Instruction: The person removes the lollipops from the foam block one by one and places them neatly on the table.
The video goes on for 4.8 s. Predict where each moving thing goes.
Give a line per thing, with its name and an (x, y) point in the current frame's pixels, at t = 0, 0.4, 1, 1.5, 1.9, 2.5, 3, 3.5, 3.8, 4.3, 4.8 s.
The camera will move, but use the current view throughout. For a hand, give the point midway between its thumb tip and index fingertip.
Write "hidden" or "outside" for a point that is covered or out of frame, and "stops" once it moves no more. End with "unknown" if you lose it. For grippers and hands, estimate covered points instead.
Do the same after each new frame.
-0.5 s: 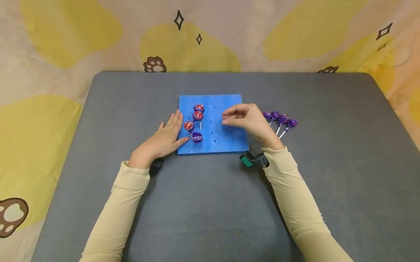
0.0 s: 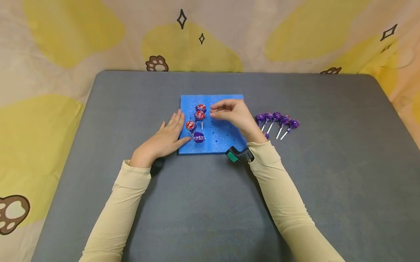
purple and red wrapped lollipop: (201, 109) (201, 109) (201, 109) (201, 108) (202, 108) (204, 108) (212, 105) (242, 111) (257, 116) (277, 124) (278, 133)
right hand: (209, 112) (205, 111) (203, 108) (200, 107) (201, 108) (203, 106) (212, 102) (241, 108) (257, 113) (274, 121) (274, 129)

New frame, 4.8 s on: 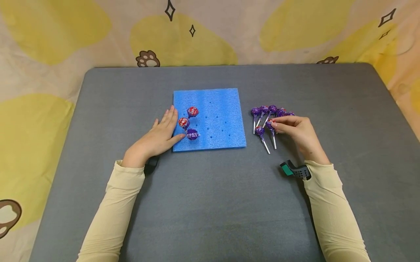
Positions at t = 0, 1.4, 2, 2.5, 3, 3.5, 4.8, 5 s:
right hand: (270, 123) (269, 128) (272, 126) (269, 122) (233, 122) (199, 128) (190, 133) (191, 131)

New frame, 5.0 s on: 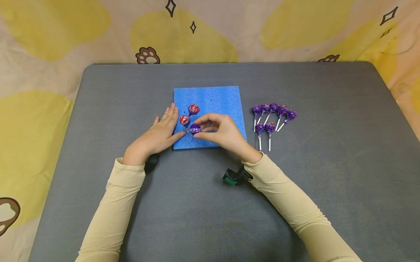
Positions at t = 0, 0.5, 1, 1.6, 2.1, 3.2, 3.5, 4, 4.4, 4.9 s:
purple wrapped lollipop: (195, 130) (201, 123) (202, 121) (207, 117) (217, 113) (267, 120) (275, 120) (281, 123) (280, 128) (280, 130)
right hand: (192, 129) (198, 122) (200, 120) (204, 116) (216, 111) (268, 116) (276, 116) (282, 119) (281, 122) (281, 124)

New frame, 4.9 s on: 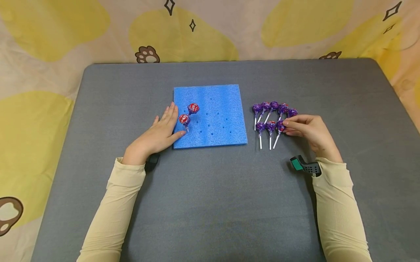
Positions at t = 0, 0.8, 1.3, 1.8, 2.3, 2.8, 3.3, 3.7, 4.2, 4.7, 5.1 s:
right hand: (281, 123) (281, 125) (280, 126) (279, 127) (281, 125) (278, 119) (247, 114) (224, 108) (202, 105) (192, 108) (190, 107)

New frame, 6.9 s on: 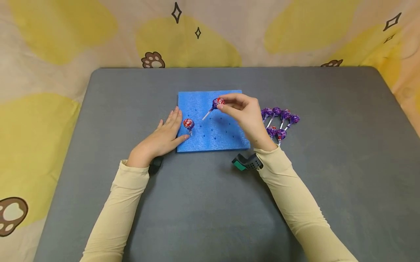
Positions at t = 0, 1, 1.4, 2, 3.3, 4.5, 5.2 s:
red and purple wrapped lollipop: (217, 104) (268, 107) (281, 112) (297, 115) (289, 136) (287, 140) (287, 139)
right hand: (217, 102) (268, 106) (282, 109) (298, 112) (291, 133) (290, 134) (295, 122)

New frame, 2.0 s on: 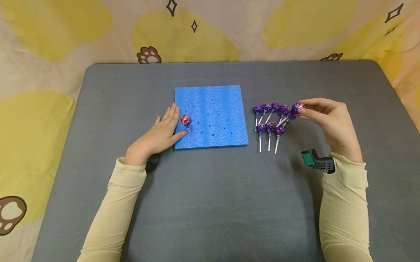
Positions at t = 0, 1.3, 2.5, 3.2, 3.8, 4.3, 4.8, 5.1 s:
red and purple wrapped lollipop: (296, 110) (288, 131) (286, 135) stops
right hand: (297, 107) (290, 129) (289, 130) (293, 117) (255, 111) (212, 115) (189, 114) (188, 116)

